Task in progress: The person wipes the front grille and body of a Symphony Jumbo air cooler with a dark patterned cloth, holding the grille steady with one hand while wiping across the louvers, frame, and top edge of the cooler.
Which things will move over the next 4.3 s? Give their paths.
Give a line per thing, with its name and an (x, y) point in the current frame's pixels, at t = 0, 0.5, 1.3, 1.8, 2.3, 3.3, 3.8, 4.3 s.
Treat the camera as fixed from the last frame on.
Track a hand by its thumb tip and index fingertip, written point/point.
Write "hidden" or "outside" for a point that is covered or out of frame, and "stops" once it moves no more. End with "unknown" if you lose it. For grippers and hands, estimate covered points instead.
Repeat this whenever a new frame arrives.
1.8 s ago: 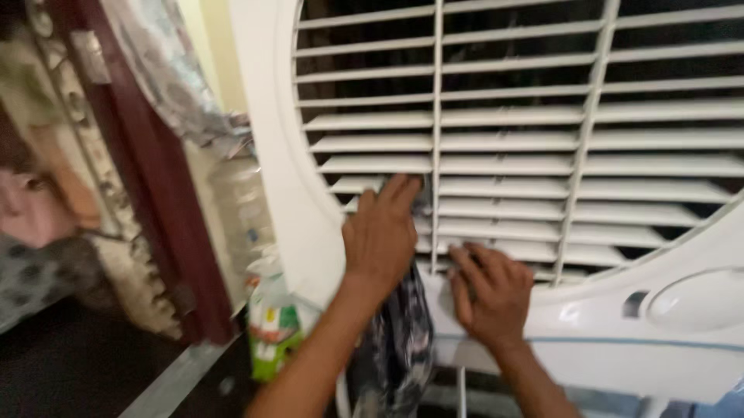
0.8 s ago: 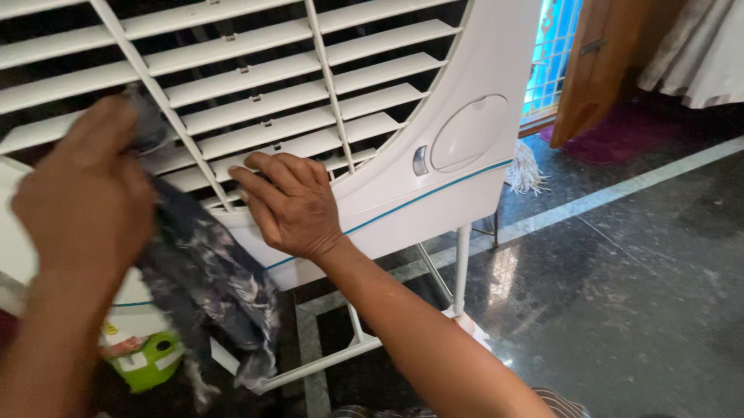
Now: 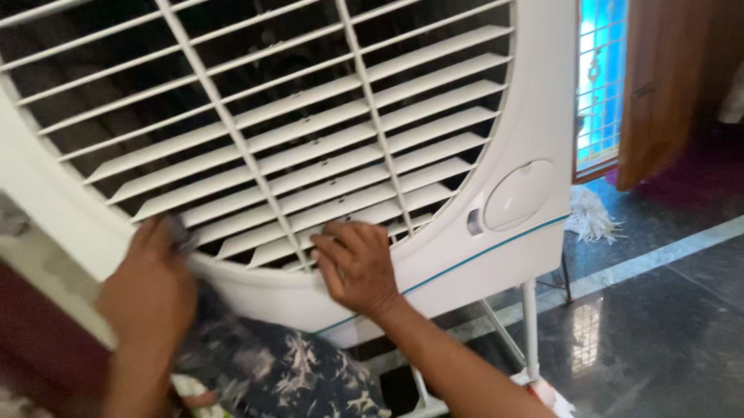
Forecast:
dark patterned cloth: (258, 354) (254, 327) (325, 339) (304, 327) (297, 310) (263, 233) (265, 247) (272, 262)
left hand: (172, 258)/(167, 222) (163, 242)/(165, 207) (262, 245)/(248, 214) (251, 230)/(261, 206) (261, 225)/(265, 196) (216, 169)/(199, 143) (216, 136)/(199, 125) (203, 130)/(198, 135)
right hand: (318, 256)/(313, 241) (326, 243)/(319, 228) (334, 236)/(330, 220) (338, 225)/(335, 210) (346, 217)/(339, 202) (279, 101)/(264, 68) (265, 91)/(253, 57) (279, 89)/(261, 56)

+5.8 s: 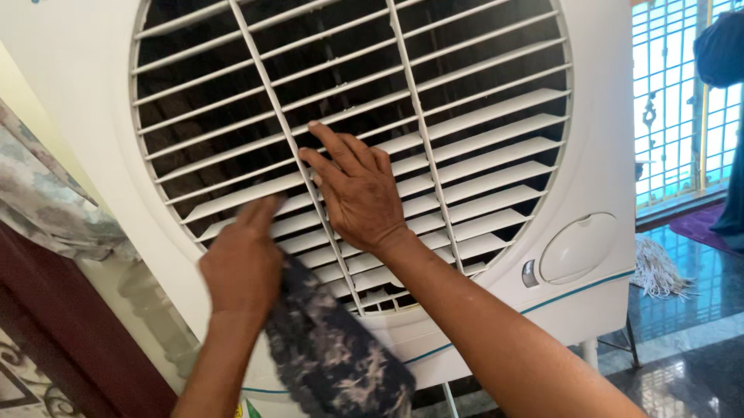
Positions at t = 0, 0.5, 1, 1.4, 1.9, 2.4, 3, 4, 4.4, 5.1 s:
dark patterned cloth: (320, 331) (304, 339) (294, 351) (319, 333) (261, 317) (354, 295) (328, 277) (342, 281) (310, 281) (332, 282)
left hand: (261, 239)/(274, 202) (232, 257)/(246, 217) (234, 245)/(236, 208) (262, 231)/(262, 199) (189, 248)/(201, 251) (314, 225)/(309, 189) (312, 220)/(296, 203) (320, 200)/(323, 175) (265, 215)/(274, 188) (302, 209)/(305, 180)
right hand: (320, 180)/(303, 153) (327, 179)/(304, 156) (326, 177)/(307, 152) (328, 172)/(309, 147) (337, 168)/(313, 139) (339, 165)/(320, 138) (333, 164)/(320, 141) (327, 157)/(315, 132) (330, 154)/(318, 127) (335, 161)/(316, 132)

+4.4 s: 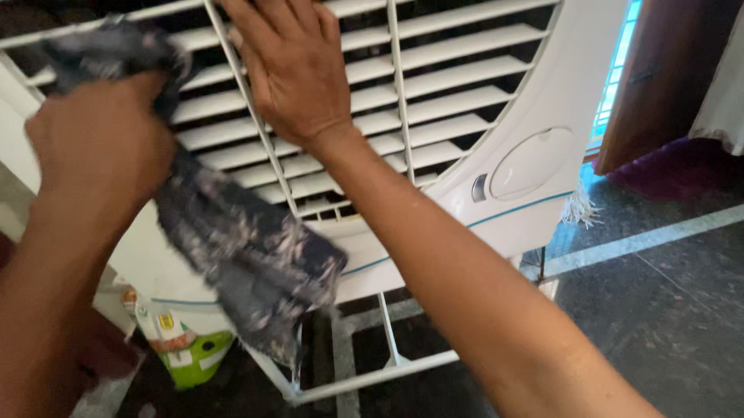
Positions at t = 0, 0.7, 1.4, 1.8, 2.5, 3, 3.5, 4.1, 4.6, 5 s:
dark patterned cloth: (221, 215) (247, 219) (258, 227) (184, 218) (172, 210) (140, 201) (171, 201) (211, 198) (139, 197) (176, 206)
left hand: (145, 122)/(160, 84) (200, 118)/(204, 75) (223, 138)/(226, 97) (101, 133)/(91, 93) (104, 66)/(107, 18) (17, 97)/(20, 61) (44, 94)/(49, 48) (142, 41)/(145, 3) (6, 55)/(17, 46) (68, 67)/(70, 53)
right hand: (240, 39)/outside (245, 49)/outside (248, 48)/outside (258, 52)/outside (258, 56)/outside (259, 50)/outside (262, 57)/outside (245, 53)/(217, 5) (242, 50)/(218, 5) (243, 49)/outside

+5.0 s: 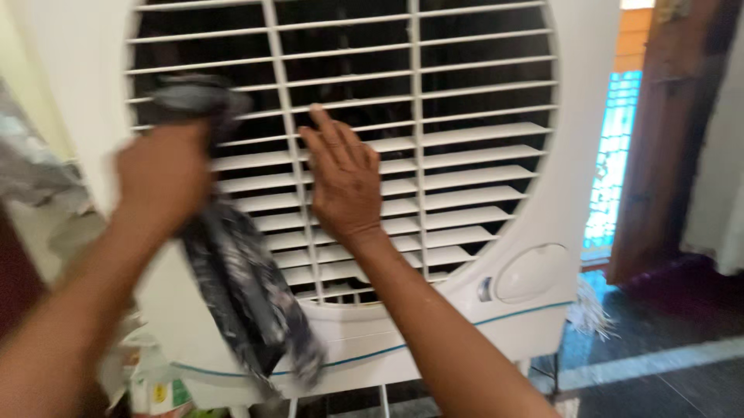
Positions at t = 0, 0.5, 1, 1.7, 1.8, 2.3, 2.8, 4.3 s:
dark patterned cloth: (232, 261) (230, 245) (262, 246) (255, 248) (248, 238) (236, 203) (250, 207) (237, 219)
left hand: (191, 156)/(194, 147) (203, 162)/(208, 141) (257, 159)/(265, 137) (244, 154)/(250, 133) (219, 145)/(234, 121) (208, 137)/(217, 112) (221, 133)/(230, 112) (183, 136)/(186, 122)
right hand: (315, 157)/(304, 127) (308, 164)/(298, 135) (310, 167)/(301, 136) (288, 165)/(283, 136) (285, 162)/(278, 133) (278, 141)/(275, 110) (298, 105)/(293, 66) (336, 113)/(320, 66)

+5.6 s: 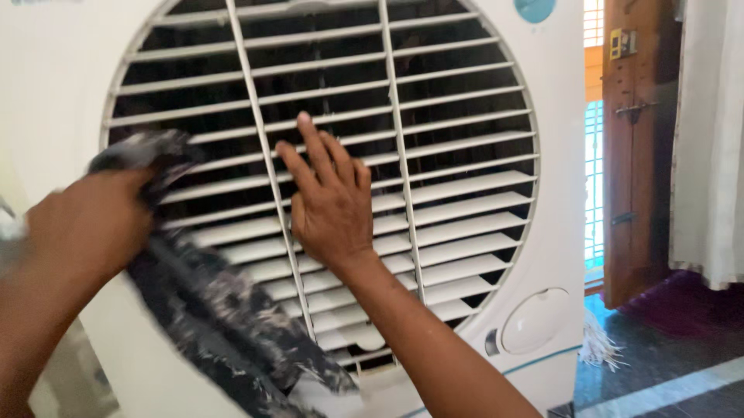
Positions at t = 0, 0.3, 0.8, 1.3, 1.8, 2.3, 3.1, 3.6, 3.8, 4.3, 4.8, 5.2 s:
dark patterned cloth: (215, 302) (243, 299) (227, 308) (217, 308) (206, 300) (259, 268) (218, 285) (181, 288) (202, 266) (237, 272) (214, 269) (251, 257)
left hand: (133, 206)/(146, 181) (227, 202)/(247, 164) (220, 196)/(239, 163) (197, 201)/(214, 166) (139, 183)/(157, 157) (195, 165)/(221, 139) (146, 174)/(159, 147) (155, 177)/(161, 157) (185, 185)/(198, 160) (217, 177)/(233, 150) (168, 168)/(184, 140) (196, 141)/(222, 114)
right hand: (306, 195)/(283, 146) (305, 196)/(285, 148) (307, 195)/(289, 148) (306, 196)/(287, 150) (312, 194)/(288, 148) (313, 193)/(285, 148) (308, 194)/(289, 149) (303, 197)/(282, 149) (300, 198)/(279, 151) (305, 196)/(285, 149) (312, 183)/(286, 150) (316, 182)/(287, 148)

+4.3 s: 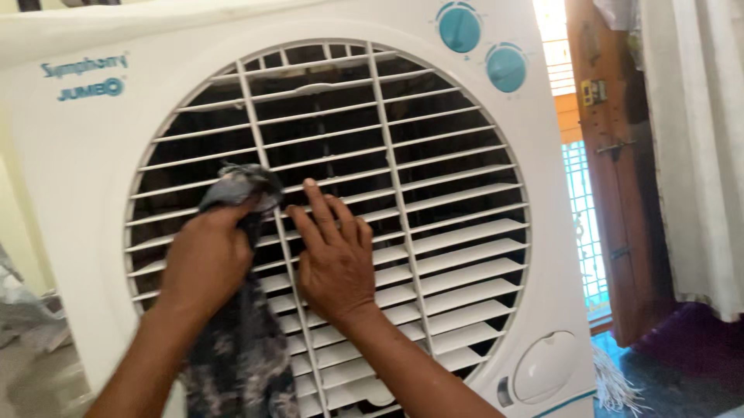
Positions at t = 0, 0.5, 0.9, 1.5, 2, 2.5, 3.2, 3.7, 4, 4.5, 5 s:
dark patterned cloth: (244, 331) (223, 329) (258, 314) (228, 315) (190, 303) (193, 306) (243, 305) (208, 294) (230, 284) (236, 287) (189, 274)
left hand: (227, 235)/(243, 209) (181, 230)/(198, 203) (209, 203)/(233, 176) (183, 211)/(204, 179) (169, 214)/(178, 183) (146, 218)/(167, 182) (216, 202)/(227, 182) (158, 185)/(181, 162) (213, 181)/(232, 151) (196, 188)/(215, 157) (178, 196)/(187, 167)
right hand: (313, 250)/(294, 207) (320, 238)/(295, 208) (323, 237)/(296, 206) (324, 241)/(299, 204) (277, 191)/(287, 138) (291, 194)/(292, 141) (297, 189)/(293, 140) (301, 188)/(299, 141) (299, 190)/(296, 141) (299, 190)/(296, 141) (289, 190)/(289, 141)

